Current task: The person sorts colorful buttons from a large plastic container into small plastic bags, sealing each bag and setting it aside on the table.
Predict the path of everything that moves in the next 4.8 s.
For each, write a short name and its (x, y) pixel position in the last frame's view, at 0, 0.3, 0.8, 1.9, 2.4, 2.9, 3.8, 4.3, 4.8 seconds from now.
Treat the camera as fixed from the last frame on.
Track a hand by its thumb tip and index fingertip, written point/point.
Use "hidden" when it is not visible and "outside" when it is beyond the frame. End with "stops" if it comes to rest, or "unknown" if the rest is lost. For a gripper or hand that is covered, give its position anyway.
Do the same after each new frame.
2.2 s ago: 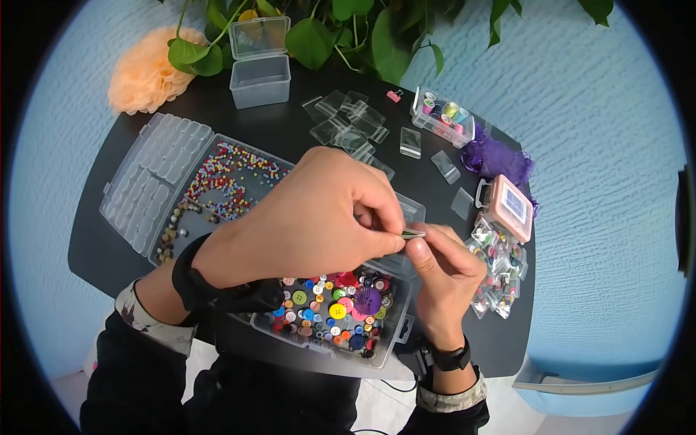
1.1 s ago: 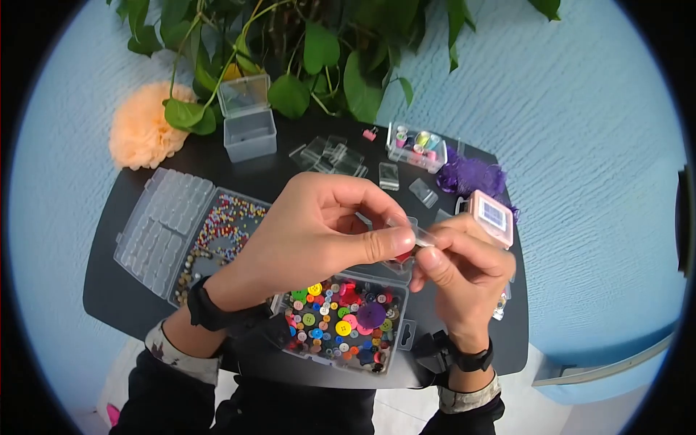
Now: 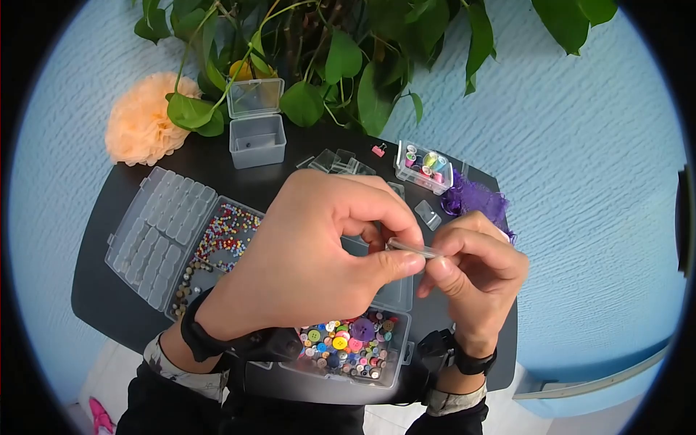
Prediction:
small clear zip bag filled with buttons: (414, 252) (415, 250) (427, 258) (437, 254) (436, 254) (438, 259) (425, 251) (434, 251) (415, 256)
left hand: (407, 265)/(407, 247) (402, 263)/(405, 244) (408, 269)/(412, 254) (413, 260)/(419, 236) (410, 261)/(412, 239) (417, 268)/(420, 248) (401, 255)/(402, 243) (415, 252)/(412, 244) (400, 250)/(399, 248)
right hand: (424, 262)/(429, 247) (417, 264)/(426, 248) (420, 271)/(431, 253) (444, 265)/(450, 243) (438, 263)/(445, 243) (427, 267)/(439, 247) (422, 262)/(436, 245) (424, 257)/(436, 249) (416, 255)/(422, 249)

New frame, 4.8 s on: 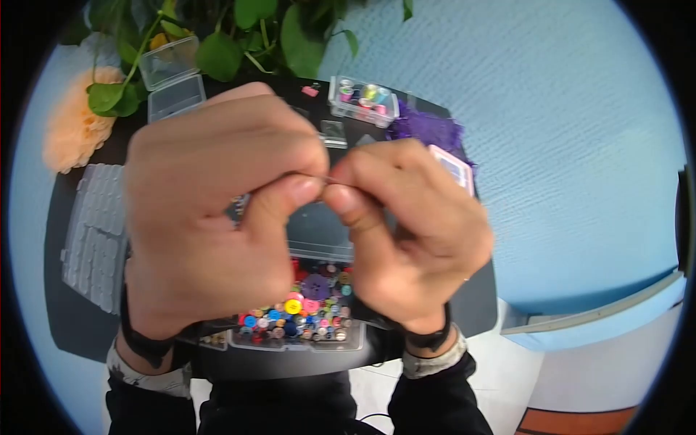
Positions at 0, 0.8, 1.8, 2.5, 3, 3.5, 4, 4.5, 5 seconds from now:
small clear zip bag filled with buttons: (328, 182) (454, 237) hidden hidden hidden hidden hidden hidden hidden
small clear zip bag: (333, 134) (333, 134) (328, 132) (341, 144) (310, 139) (339, 113) (311, 113) (299, 160) (305, 148)
left hand: (305, 177)/(299, 171) (283, 185)/(286, 170) (231, 134)/(233, 124) (233, 138)/(229, 135) (289, 154)/(298, 132) (295, 143)/(306, 126) (292, 156)/(299, 134) (298, 201)/(298, 169) (292, 193)/(292, 167)
right hand: (333, 182)/(337, 170) (471, 238)/(464, 236) (341, 153)/(337, 121) (351, 142)/(351, 135) (341, 149)/(337, 133) (363, 140)/(332, 136) (331, 158)/(314, 155) (315, 186)/(301, 188) (323, 179)/(308, 181)

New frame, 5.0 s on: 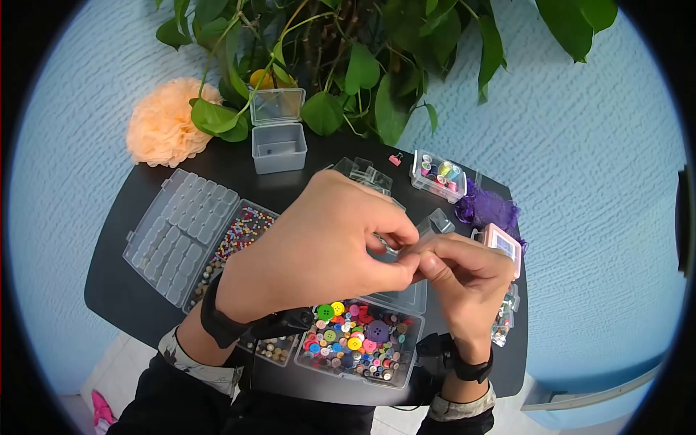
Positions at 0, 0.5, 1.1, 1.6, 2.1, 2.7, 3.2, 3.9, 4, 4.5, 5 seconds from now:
small clear zip bag: (424, 234) (416, 240) (453, 238) (467, 227) (469, 232) (487, 238) (484, 232) (477, 241) (474, 236) (475, 261) (442, 274)
left hand: (403, 259)/(405, 240) (398, 258)/(404, 239) (400, 239)/(426, 230) (437, 244)/(431, 218) (432, 242)/(440, 227) (439, 247)/(468, 239) (409, 262)/(485, 233) (432, 272)/(465, 266) (431, 266)/(467, 257) (411, 266)/(448, 263) (334, 343)/(352, 325)
right hand: (422, 252)/(413, 252) (414, 262)/(407, 263) (466, 235)/(450, 182) (474, 252)/(469, 178) (455, 267)/(476, 192) (458, 274)/(476, 195) (478, 264)/(464, 206) (511, 254)/(447, 204) (516, 239)/(448, 190) (508, 257)/(472, 224) (481, 263)/(447, 246)

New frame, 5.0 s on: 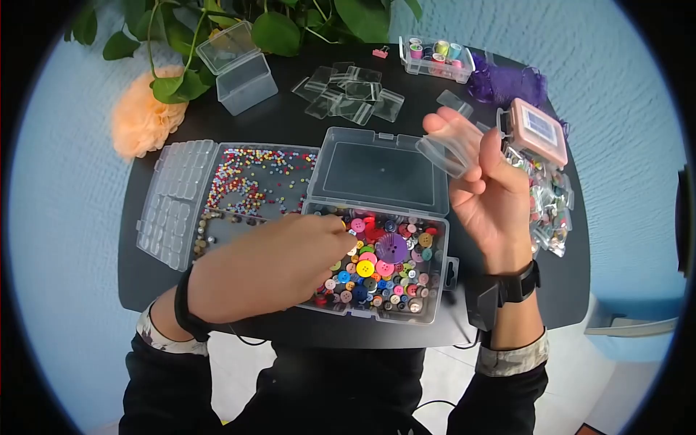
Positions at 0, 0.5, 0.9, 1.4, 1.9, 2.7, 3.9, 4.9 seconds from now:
small clear zip bag: (447, 151) (447, 150) (433, 156) (419, 175) (413, 179) (417, 195) hidden (437, 170)
small blue button: hidden hidden hidden (413, 181) (404, 194) hidden hidden (427, 170)
left hand: (330, 272)/(351, 246) (347, 293)/(361, 270) (332, 282)/(327, 269) (393, 205)/(404, 182) (378, 205)/(393, 187) (402, 201)/(421, 185) (381, 195)/(423, 183) (358, 294)/(388, 290)
right hand: (500, 125)/(443, 109) (489, 123)/(433, 120) (470, 127)/(423, 137) (452, 141)/(396, 158) (447, 145)/(390, 166) (441, 148)/(388, 171) (438, 149)/(391, 178) (469, 134)/(405, 156)

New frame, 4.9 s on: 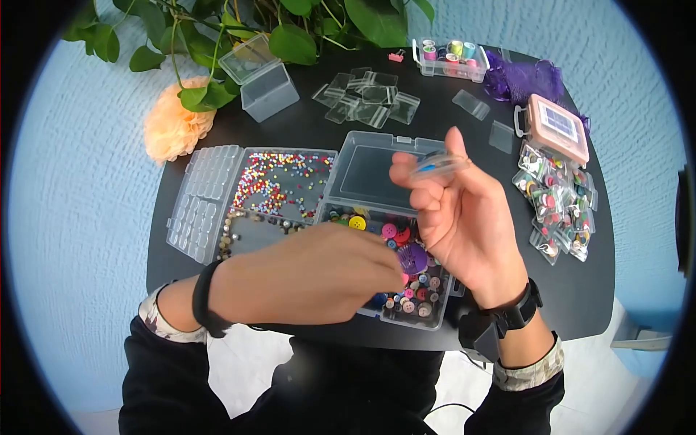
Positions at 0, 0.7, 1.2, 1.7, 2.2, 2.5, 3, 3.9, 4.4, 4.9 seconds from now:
small clear zip bag: (437, 166) (438, 158) (437, 159) (437, 158) (434, 160) (415, 172) (418, 185) (412, 184) hidden hidden
small blue button: (427, 167) (428, 161) (426, 162) (425, 161) (424, 164) (411, 172) hidden hidden hidden hidden
left hand: (363, 290)/(393, 287) (393, 308)/(418, 298) (370, 294)/(383, 283) (376, 311)/(431, 314) (365, 308)/(387, 299) (371, 257)/(393, 238) (366, 190)/(406, 187) (383, 194)/(395, 179) (402, 193)/(406, 166) (399, 177)/(409, 160)
right hand: (469, 129)/(403, 154) (453, 139)/(420, 124) (451, 140)/(418, 124) (452, 140)/(428, 116) (457, 132)/(407, 141) (452, 133)/(398, 163) (446, 146)/(389, 163) (438, 151)/(387, 163) (438, 148)/(389, 161) (440, 150)/(404, 166)

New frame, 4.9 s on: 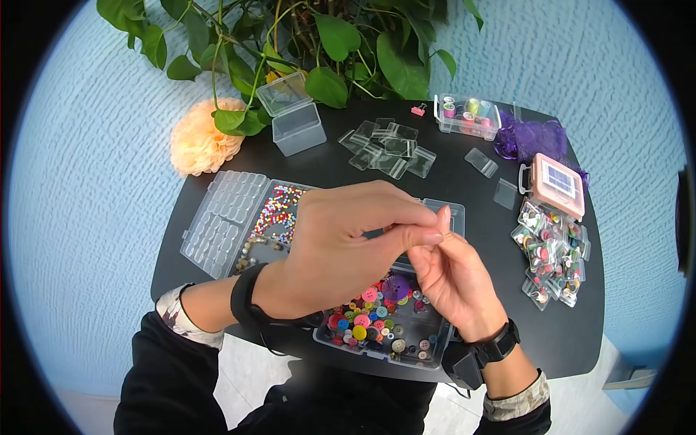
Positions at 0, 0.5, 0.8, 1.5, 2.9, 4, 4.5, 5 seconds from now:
small clear zip bag: hidden hidden (423, 240) (391, 245) (393, 230) (386, 223) (396, 230) (392, 235)
small pale pink button: hidden hidden (419, 240) hidden hidden (386, 239) (392, 243) (384, 247)
left hand: (417, 231)/(427, 218) (410, 241)/(419, 228) (404, 244)/(414, 227) (342, 217)/(380, 218) (360, 236)/(377, 225) (369, 241)/(375, 230) (371, 236)/(380, 223) (381, 237)/(383, 201)
right hand: (450, 208)/(419, 220) (452, 208)/(412, 220) (449, 210)/(406, 220) (415, 248)/(387, 221) (408, 240)/(387, 220) (407, 239)/(382, 230) (409, 244)/(390, 234) (403, 250)/(401, 234)

